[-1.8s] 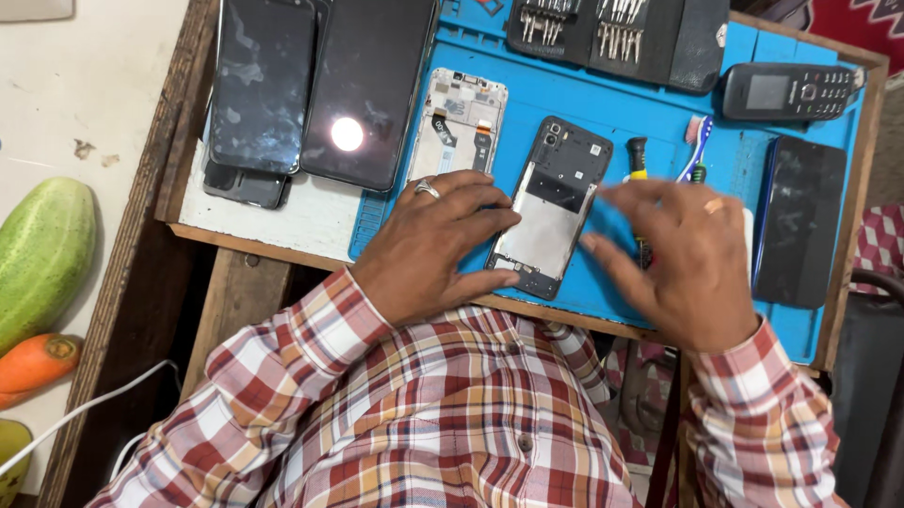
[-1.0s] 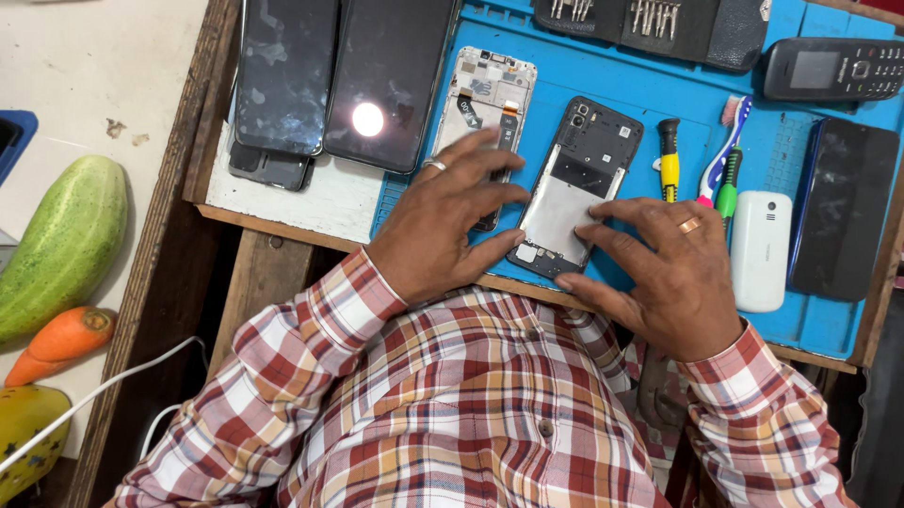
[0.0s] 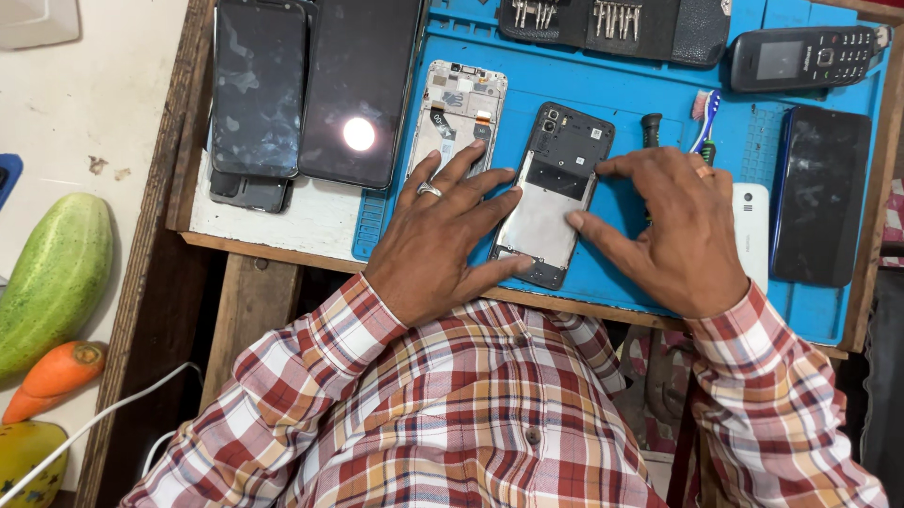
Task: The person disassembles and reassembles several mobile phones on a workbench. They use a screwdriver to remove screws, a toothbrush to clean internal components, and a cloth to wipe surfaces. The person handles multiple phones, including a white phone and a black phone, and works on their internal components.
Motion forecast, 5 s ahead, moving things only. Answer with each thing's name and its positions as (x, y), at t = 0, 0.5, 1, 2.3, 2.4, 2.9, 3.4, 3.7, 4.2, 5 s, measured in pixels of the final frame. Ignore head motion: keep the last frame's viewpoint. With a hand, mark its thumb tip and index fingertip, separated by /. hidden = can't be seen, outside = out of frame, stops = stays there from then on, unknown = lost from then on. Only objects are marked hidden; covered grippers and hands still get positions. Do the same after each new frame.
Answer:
black Oppo smartphone with open back: (552, 195) (552, 195) (552, 195) (552, 195) (552, 195) (552, 195) (552, 195) (552, 195) (552, 195) (541, 213)
silver metal battery cover plate: (545, 212) (545, 212) (545, 212) (518, 191) (517, 188) (501, 181) (701, 134) (665, 176) (646, 214) (562, 221)
left hand: (528, 268)/(513, 197) (532, 285)/(507, 186) (526, 290)/(507, 179) (510, 264)/(488, 150) (511, 259)/(488, 149) (506, 255)/(486, 141) (515, 253)/(495, 195) (521, 173)/(517, 115) (565, 149)/(536, 88) (517, 143)/(529, 112)
right hand: (572, 225)/(607, 175) (568, 210)/(600, 171) (580, 206)/(595, 183) (532, 239)/(546, 226) (529, 240)/(543, 225) (532, 221)/(531, 217) (743, 162)/(779, 123) (703, 214)/(750, 168) (649, 289)/(653, 258) (609, 282)/(606, 248)

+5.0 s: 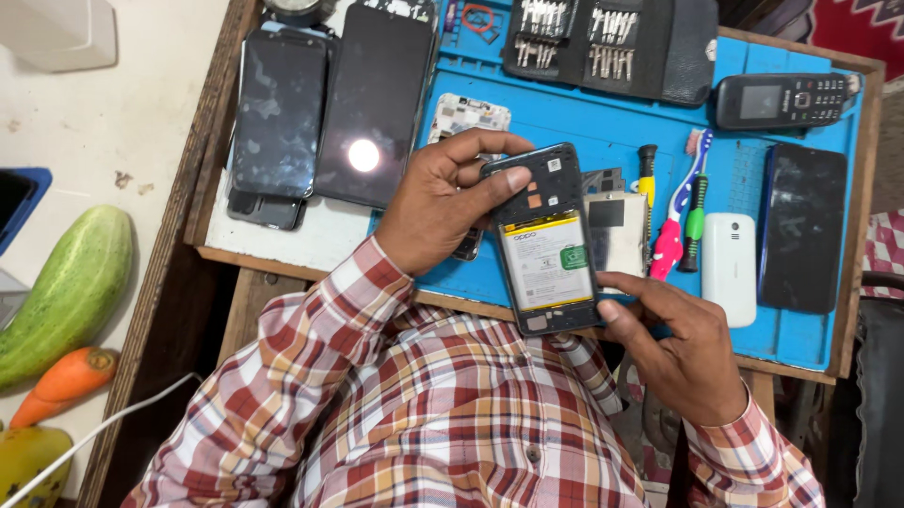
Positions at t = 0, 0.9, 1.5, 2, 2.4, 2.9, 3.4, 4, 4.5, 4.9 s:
black Oppo smartphone with open back: (542, 240) (543, 216) (515, 268) (511, 291) (512, 286) (523, 270) (549, 219) (578, 213) (585, 216) (599, 225)
left hand: (521, 175)/(533, 147) (485, 131)/(517, 118) (465, 151)/(518, 200) (503, 170)/(557, 226) (501, 163)/(555, 215) (482, 160)/(525, 207) (469, 148)/(520, 169) (506, 171)/(549, 156) (535, 192)/(560, 147) (550, 216)/(574, 163)
right hand: (606, 306)/(603, 274) (605, 317)/(603, 283) (515, 372)/(542, 319) (494, 409)/(523, 347) (499, 402)/(526, 338) (523, 368)/(548, 322) (609, 310)/(593, 264) (647, 287)/(616, 236) (642, 284)/(610, 238) (631, 287)/(609, 232)

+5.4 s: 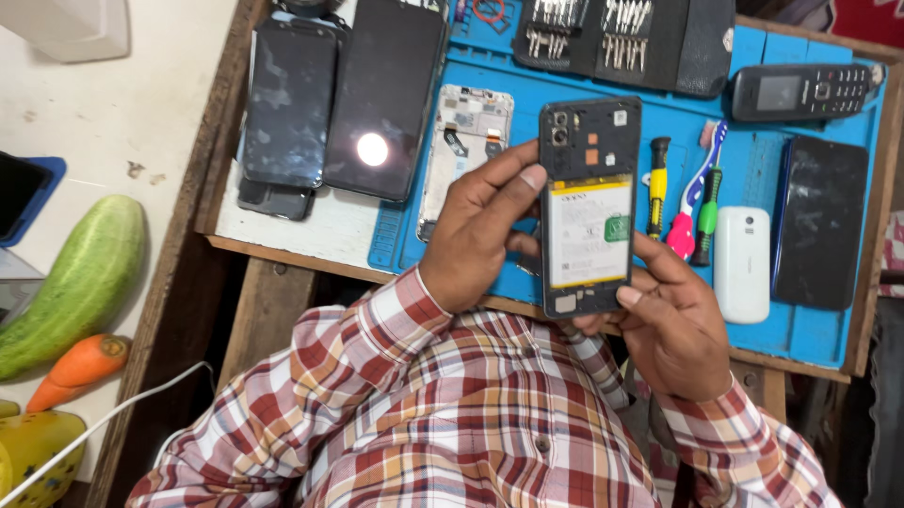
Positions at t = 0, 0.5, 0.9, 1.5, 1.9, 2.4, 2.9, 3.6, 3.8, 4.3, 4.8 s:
black Oppo smartphone with open back: (589, 207) (611, 191) (627, 187) (624, 188) (629, 188) (616, 181) (634, 198) (618, 187) (629, 197) (606, 169) (614, 175)
left hand: (534, 175)/(561, 143) (551, 198)/(574, 161) (562, 226)/(585, 179) (562, 219)/(585, 174) (570, 225)/(593, 174) (572, 230)/(577, 170) (579, 251)/(591, 188) (574, 240)/(578, 178) (580, 254)/(589, 189) (567, 225)/(570, 164) (564, 232)/(568, 170)
right hand: (630, 290)/(613, 229) (621, 291)/(626, 220) (631, 287)/(633, 218) (619, 291)/(634, 222) (622, 291)/(637, 218) (602, 296)/(626, 260) (592, 301)/(619, 276) (596, 293)/(617, 267) (592, 298)/(619, 276) (610, 288)/(645, 285) (608, 297)/(641, 283)

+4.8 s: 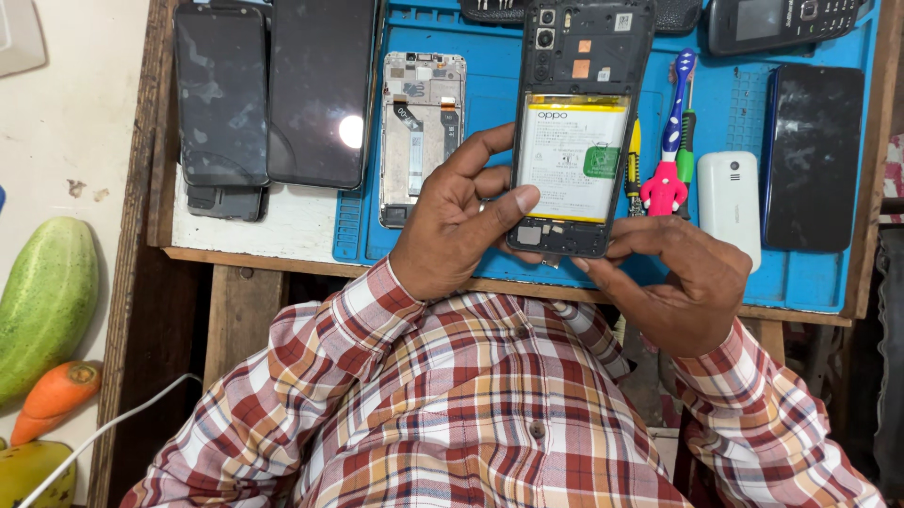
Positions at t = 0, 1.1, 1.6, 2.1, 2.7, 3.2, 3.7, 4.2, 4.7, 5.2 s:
black Oppo smartphone with open back: (578, 127) (589, 141) (581, 142) (556, 122) (544, 127) (535, 134) (585, 167) (587, 175) (588, 176) (591, 182)
left hand: (528, 196)/(529, 127) (547, 220)/(536, 142) (528, 184)/(536, 140) (522, 178)/(519, 125) (496, 180)/(502, 124) (515, 196)/(497, 131) (553, 243)/(534, 167) (554, 243)/(541, 170) stops
right hand: (584, 260)/(616, 241) (581, 266)/(607, 254) (574, 272)/(600, 255) (524, 362)/(562, 338) (507, 350)/(526, 332) (526, 273)/(558, 241) (586, 208)/(608, 154) (583, 214)/(602, 167) (586, 211)/(602, 173) (588, 212)/(607, 176)

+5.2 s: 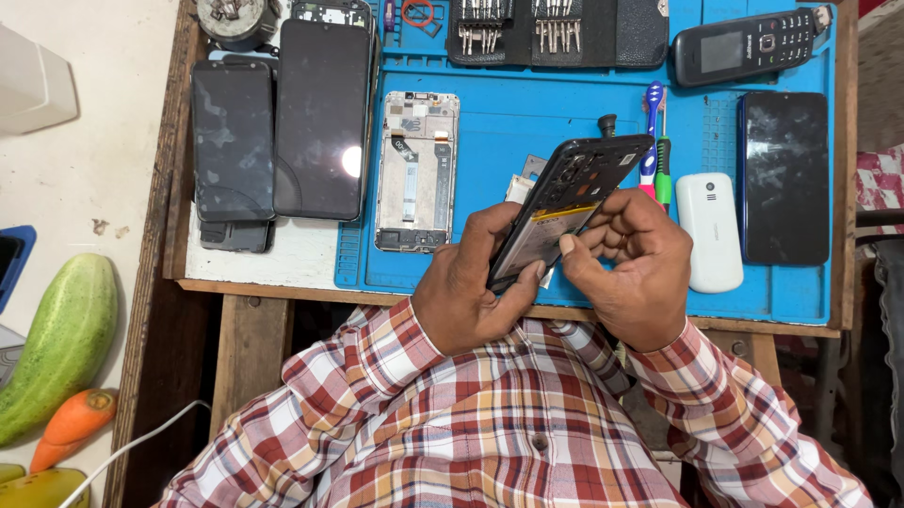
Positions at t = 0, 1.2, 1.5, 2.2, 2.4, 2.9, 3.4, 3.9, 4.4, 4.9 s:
black Oppo smartphone with open back: (565, 213) (570, 186) (604, 198) (534, 177) (555, 188) (551, 189) (541, 198) (518, 187) (533, 216) (496, 303)
left hand: (537, 271)/(520, 203) (539, 258)/(530, 189) (544, 260)/(553, 210) (528, 243)/(496, 167) (536, 255)/(515, 178) (534, 255)/(518, 167) (523, 239)/(546, 228) (509, 229)/(530, 202) (534, 274)/(548, 200) (473, 320)/(532, 301)
right hand: (566, 241)/(581, 208) (560, 233)/(569, 220) (560, 239)/(575, 226) (560, 224)/(573, 208) (558, 222)/(571, 207) (583, 225)/(584, 224) (581, 241)/(575, 246) (575, 237)/(581, 233) (548, 254)/(557, 263) (517, 342)/(532, 354)

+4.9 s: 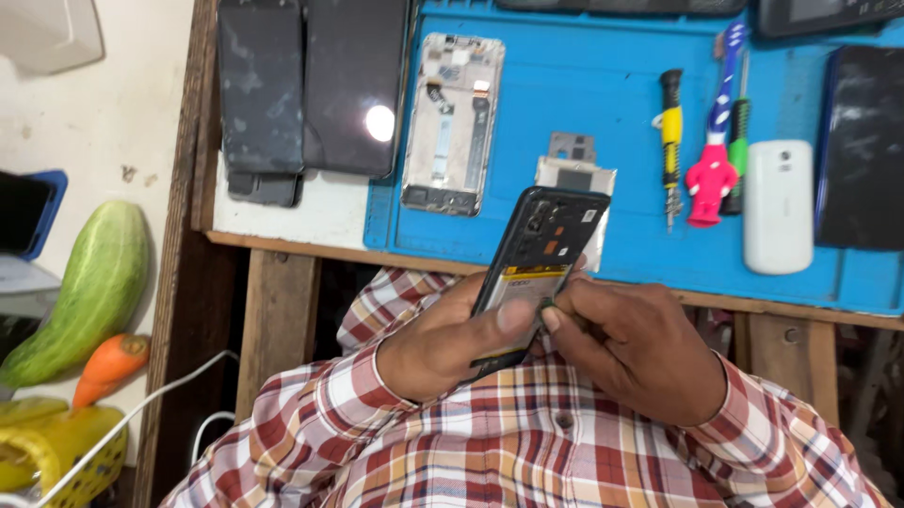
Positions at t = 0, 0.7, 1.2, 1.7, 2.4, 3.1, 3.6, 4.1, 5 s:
black Oppo smartphone with open back: (535, 277) (526, 293) (532, 283) (531, 302) (542, 367) (544, 286) (504, 316) (501, 319) (504, 236)
left hand: (512, 300)/(576, 276) (500, 308)/(570, 278) (515, 305)/(564, 262) (532, 350)/(571, 298) (534, 417)/(579, 352) (509, 257)/(592, 252) (545, 342)/(560, 297) (528, 349)/(563, 310) (515, 257)/(514, 193)
right hand: (555, 320)/(571, 333) (561, 332)/(559, 347) (561, 327)/(562, 317) (545, 350)/(559, 346) (551, 390)/(555, 373) (545, 350)/(569, 337) (545, 372)/(548, 364) (544, 377)/(557, 368) (559, 332)/(559, 291)

